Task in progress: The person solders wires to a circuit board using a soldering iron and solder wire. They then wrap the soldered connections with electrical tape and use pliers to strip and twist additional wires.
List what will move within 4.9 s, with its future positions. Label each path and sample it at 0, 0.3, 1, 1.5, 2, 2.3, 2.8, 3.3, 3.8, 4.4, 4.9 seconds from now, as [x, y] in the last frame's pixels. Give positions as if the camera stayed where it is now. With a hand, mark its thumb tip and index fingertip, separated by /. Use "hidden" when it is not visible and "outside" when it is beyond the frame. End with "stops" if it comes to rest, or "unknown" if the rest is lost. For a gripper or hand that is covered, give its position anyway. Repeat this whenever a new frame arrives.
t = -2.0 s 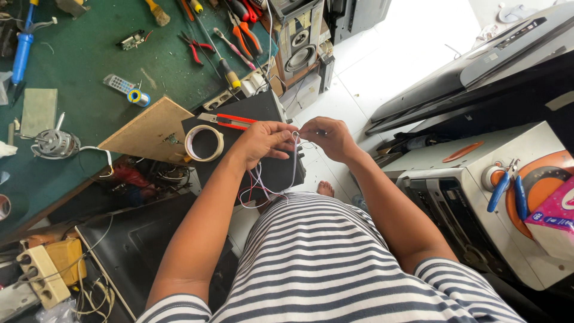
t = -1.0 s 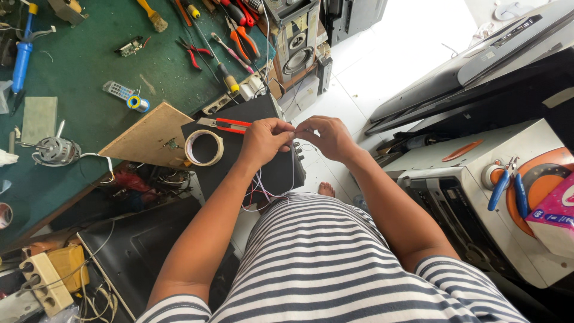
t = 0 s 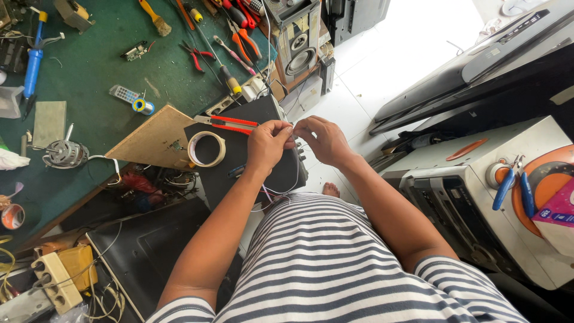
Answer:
bunch of thin white and red wires: [279, 179] [279, 178] [280, 179] [280, 181] [281, 181] [281, 181] [281, 182] [281, 184] [286, 183] [289, 177] [264, 190]
left hand: [289, 128]/[292, 127] [286, 128]/[289, 128] [289, 133]/[289, 130] [291, 134]/[290, 133] [292, 134]/[291, 133] [293, 135]/[293, 134] [293, 134]/[293, 132] [294, 134]/[294, 134] [296, 134]/[295, 134] [277, 137]/[271, 124] [208, 165]/[204, 162]
right hand: [295, 130]/[296, 128] [299, 133]/[301, 123] [301, 131]/[297, 128] [299, 132]/[298, 129] [301, 132]/[300, 129] [300, 133]/[301, 130] [303, 133]/[302, 130] [298, 135]/[300, 136] [299, 132]/[301, 134] [296, 130]/[295, 133] [235, 148]/[232, 138]

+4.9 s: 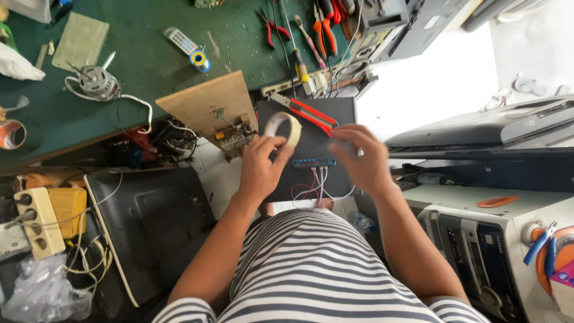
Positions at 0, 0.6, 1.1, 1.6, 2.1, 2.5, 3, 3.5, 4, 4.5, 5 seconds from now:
roll of beige tape: [283, 134] [288, 161] [297, 173] [267, 171] [287, 158] [296, 149] [282, 135] [287, 141] stops
red utility knife: [306, 112] [306, 112] [306, 112] [305, 108] [325, 153] [320, 136] [315, 122] [334, 125] stops
bunch of thin white and red wires: [323, 187] [323, 187] [323, 187] [323, 187] [323, 187] [323, 187] [323, 187] [323, 187] [335, 187] stops
small piece of beige tape: hidden hidden hidden hidden hidden [309, 126] [352, 127] [394, 128] [425, 143] [394, 135] [395, 131]
left hand: [292, 147]/[286, 143] [298, 172]/[284, 149] [305, 171]/[307, 162] [281, 172]/[270, 149] [303, 161]/[295, 137] [311, 154]/[309, 124] [308, 145]/[314, 118] [380, 161]/[405, 115] [374, 146]/[372, 128] [369, 146]/[368, 136] [379, 148]/[380, 142]
right hand: [333, 139]/[336, 129] [301, 149]/[304, 149] [305, 149]/[312, 143] [311, 127]/[308, 104] [333, 157]/[320, 144] [326, 145]/[319, 126] [314, 124]/[318, 111] [390, 131]/[386, 129] [428, 143]/[426, 142] [386, 145]/[393, 136] [384, 141]/[392, 131]

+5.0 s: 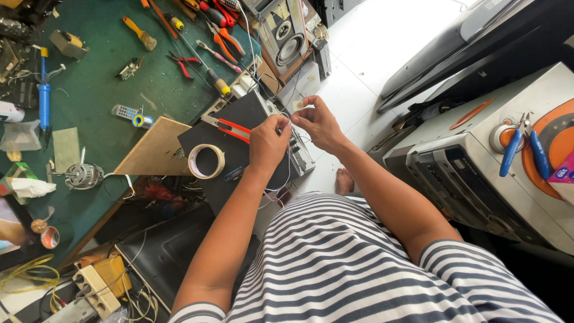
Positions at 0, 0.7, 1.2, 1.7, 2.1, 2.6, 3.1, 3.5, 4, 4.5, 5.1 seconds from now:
small piece of beige tape: [299, 105] [289, 120] [286, 119] [283, 119] [286, 121] [287, 121] [287, 120] [287, 120] [288, 120] [283, 118] [282, 122]
right hand: [291, 120]/[298, 105] [292, 119]/[293, 118] [288, 119]/[289, 119] [285, 120]/[289, 120] [285, 119]/[290, 121] [286, 120]/[290, 117] [286, 120]/[289, 122] [287, 123]/[290, 119] [287, 121]/[290, 122] [284, 119]/[281, 119] [281, 125]/[283, 123]

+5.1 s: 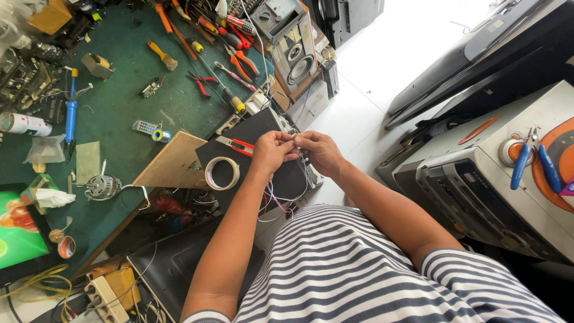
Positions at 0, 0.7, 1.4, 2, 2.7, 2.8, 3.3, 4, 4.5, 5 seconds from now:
bunch of thin white and red wires: [285, 190] [290, 193] [289, 193] [287, 192] [287, 193] [287, 193] [284, 193] [283, 191] [285, 189] [272, 203]
left hand: [293, 142]/[291, 138] [295, 141]/[292, 139] [295, 141]/[293, 138] [295, 142]/[292, 136] [293, 142]/[295, 137] [293, 142]/[295, 138] [286, 139]/[290, 133] [291, 143]/[294, 137] [294, 139]/[292, 136] [232, 183]/[224, 177]
right hand: [293, 139]/[295, 137] [297, 139]/[303, 140] [296, 133]/[299, 134] [296, 133]/[298, 133] [296, 137]/[298, 136] [296, 137]/[298, 137] [296, 145]/[297, 142] [296, 144]/[297, 140] [296, 141]/[297, 137] [304, 136]/[305, 124]

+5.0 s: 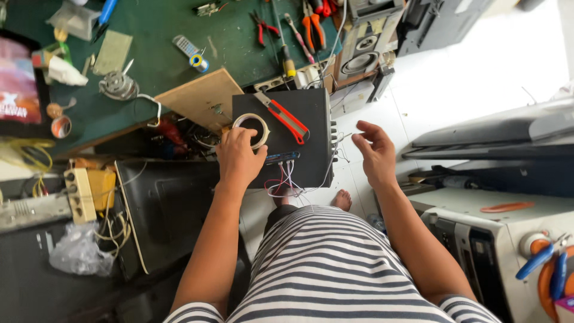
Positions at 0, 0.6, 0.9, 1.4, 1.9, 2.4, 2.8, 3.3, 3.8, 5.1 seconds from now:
roll of beige tape: [250, 131] [288, 159] [284, 163] [293, 180] [252, 176] [240, 150] [262, 139] [254, 128] [256, 132] [272, 140]
red utility knife: [283, 117] [283, 117] [283, 117] [283, 117] [283, 117] [296, 111] [287, 140] [310, 105] [297, 116] [305, 110]
bunch of thin white and red wires: [291, 182] [291, 182] [291, 182] [291, 182] [291, 182] [291, 182] [291, 182] [291, 182] [291, 182] [306, 172]
small piece of beige tape: hidden hidden hidden hidden hidden hidden [261, 121] [254, 91] [265, 115] [364, 118]
left hand: [262, 144]/[256, 134] [292, 180]/[288, 175] [282, 189]/[281, 180] [294, 183]/[290, 169] [259, 170]/[259, 161] [245, 152]/[234, 125] [268, 144]/[262, 116] [262, 133]/[258, 96] [266, 138]/[260, 101] [338, 131]/[345, 124]
right hand: [354, 135]/[360, 124] [299, 174]/[304, 151] [295, 179]/[291, 176] [297, 184]/[298, 180] [281, 131]/[293, 112] [294, 121]/[285, 100] [305, 142]/[281, 128] [303, 118]/[308, 96] [296, 116]/[303, 105] [348, 135]/[365, 121]

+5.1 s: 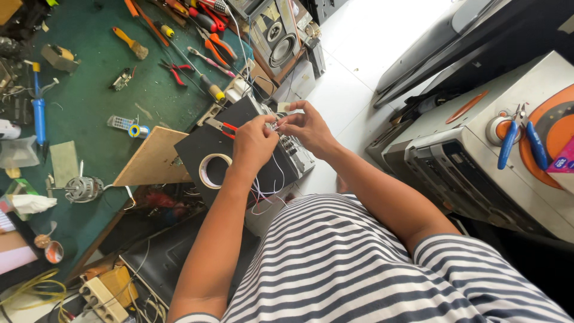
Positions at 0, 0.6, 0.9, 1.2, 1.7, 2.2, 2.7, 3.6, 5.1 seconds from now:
small piece of beige tape: [283, 107] [279, 108] [279, 108] [278, 108] [277, 107] [275, 112] [273, 109] [273, 115] [268, 113]
left hand: [270, 130]/[274, 121] [269, 138]/[270, 127] [270, 137]/[271, 127] [271, 134]/[271, 129] [270, 133]/[271, 129] [269, 133]/[270, 131] [271, 138]/[270, 131] [270, 137]/[267, 129] [268, 138]/[264, 129]
right hand: [279, 130]/[288, 108] [273, 135]/[283, 110] [274, 134]/[283, 109] [274, 133]/[283, 109] [273, 135]/[281, 107] [275, 133]/[279, 112] [274, 137]/[277, 109] [273, 136]/[277, 113] [276, 134]/[272, 111]

